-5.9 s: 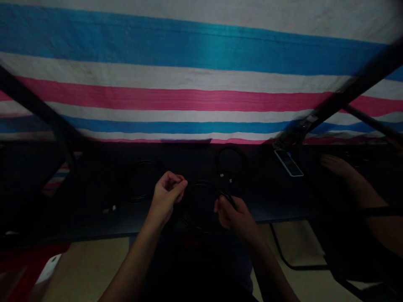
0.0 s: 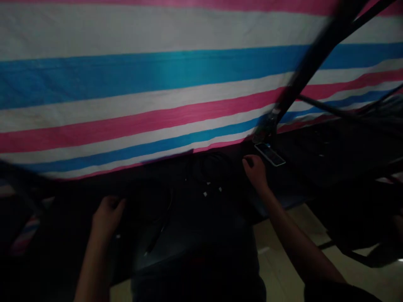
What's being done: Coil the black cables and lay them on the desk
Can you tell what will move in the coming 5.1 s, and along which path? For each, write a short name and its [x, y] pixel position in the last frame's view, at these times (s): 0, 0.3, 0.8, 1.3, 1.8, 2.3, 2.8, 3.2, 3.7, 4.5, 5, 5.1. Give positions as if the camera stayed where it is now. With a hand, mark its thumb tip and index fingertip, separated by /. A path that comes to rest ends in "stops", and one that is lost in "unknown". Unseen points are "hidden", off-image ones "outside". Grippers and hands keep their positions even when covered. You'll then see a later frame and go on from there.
right hand: [243, 160]/[243, 158] [187, 211]/[184, 211] [168, 203]/[169, 197] [171, 199]/[172, 197] [172, 198]/[172, 196] [171, 195]/[170, 191] [168, 190]/[167, 194] [167, 192]/[167, 195] [169, 192]/[167, 188] [169, 192]/[171, 193] stops

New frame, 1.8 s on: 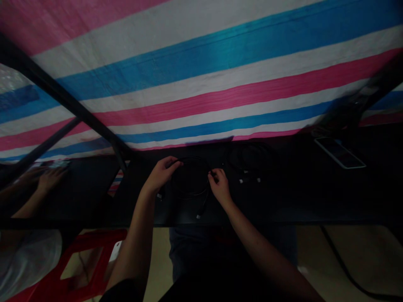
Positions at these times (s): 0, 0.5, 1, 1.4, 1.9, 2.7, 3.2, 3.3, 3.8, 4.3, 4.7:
left hand: [182, 162]/[182, 164] [180, 156]/[179, 158] [178, 162]/[178, 165] [178, 166]/[175, 165] [178, 165]/[176, 165] [176, 164]/[174, 164] [173, 166]/[174, 162] [173, 165]/[174, 160] [180, 163]/[178, 156] [185, 163]/[182, 158] [178, 164]/[175, 162]
right hand: [210, 175]/[210, 173] [209, 171]/[208, 169] [207, 167]/[206, 171] [205, 169]/[205, 172] [207, 170]/[205, 167] [207, 170]/[209, 171] [209, 170]/[210, 171] [209, 171]/[210, 170] [202, 191]/[202, 185] [193, 182]/[193, 184] [225, 167]/[224, 173]

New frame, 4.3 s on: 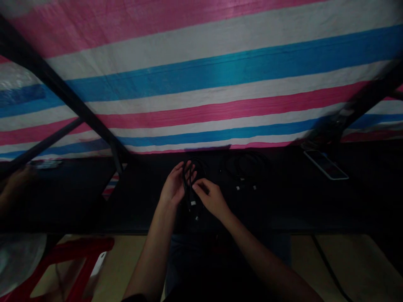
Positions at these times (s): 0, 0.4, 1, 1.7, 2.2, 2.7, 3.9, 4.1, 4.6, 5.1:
black cable bundle: [195, 176] [192, 180] [197, 178] [203, 176] [200, 178] [194, 180] [199, 176] [197, 176] stops
left hand: [186, 168]/[183, 163] [178, 168]/[175, 167] [183, 164]/[181, 169] [193, 162]/[196, 164] [196, 179]/[193, 178] [184, 179]/[182, 180] [184, 167]/[190, 165] [184, 170]/[188, 165] [179, 172]/[185, 168] [187, 178]/[188, 170]
right hand: [193, 187]/[193, 189] [224, 173]/[223, 179] [253, 181]/[245, 182] [232, 180]/[224, 179] [210, 182]/[205, 182] [205, 193]/[198, 188] [198, 193]/[191, 184] [192, 190]/[186, 183] [185, 190]/[181, 185] [187, 179]/[188, 178]

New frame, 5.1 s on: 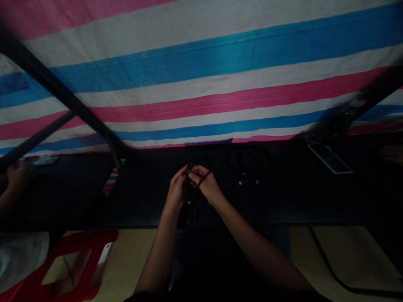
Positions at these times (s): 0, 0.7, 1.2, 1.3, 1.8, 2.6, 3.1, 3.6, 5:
black cable bundle: [198, 174] [198, 173] [196, 174] [195, 174] [194, 174] [196, 179] [193, 182] [195, 182] [196, 175]
left hand: [188, 174]/[190, 165] [192, 176]/[192, 168] [194, 179]/[194, 172] [195, 180]/[195, 172] [192, 176]/[191, 172] [166, 179]/[168, 180] [172, 176]/[173, 173] [181, 174]/[177, 168] [187, 175]/[178, 169]
right hand: [189, 175]/[190, 174] [200, 162]/[202, 163] [198, 164]/[199, 164] [198, 163]/[199, 163] [194, 169]/[194, 169] [220, 165]/[217, 169] [202, 176]/[200, 177] [204, 185]/[196, 183] [213, 158]/[210, 158]

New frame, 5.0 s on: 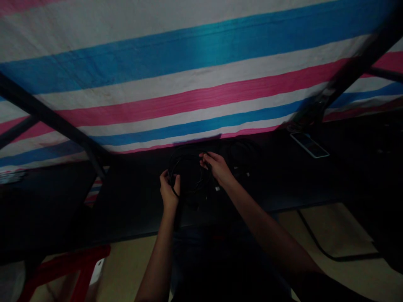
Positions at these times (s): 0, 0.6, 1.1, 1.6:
left hand: [178, 176]/[168, 171] [168, 166]/[167, 164] [167, 170]/[167, 170] [169, 161]/[168, 161]
right hand: [202, 155]/[200, 156] [204, 162]/[202, 163] [208, 168]/[208, 165] [183, 225]/[180, 217]

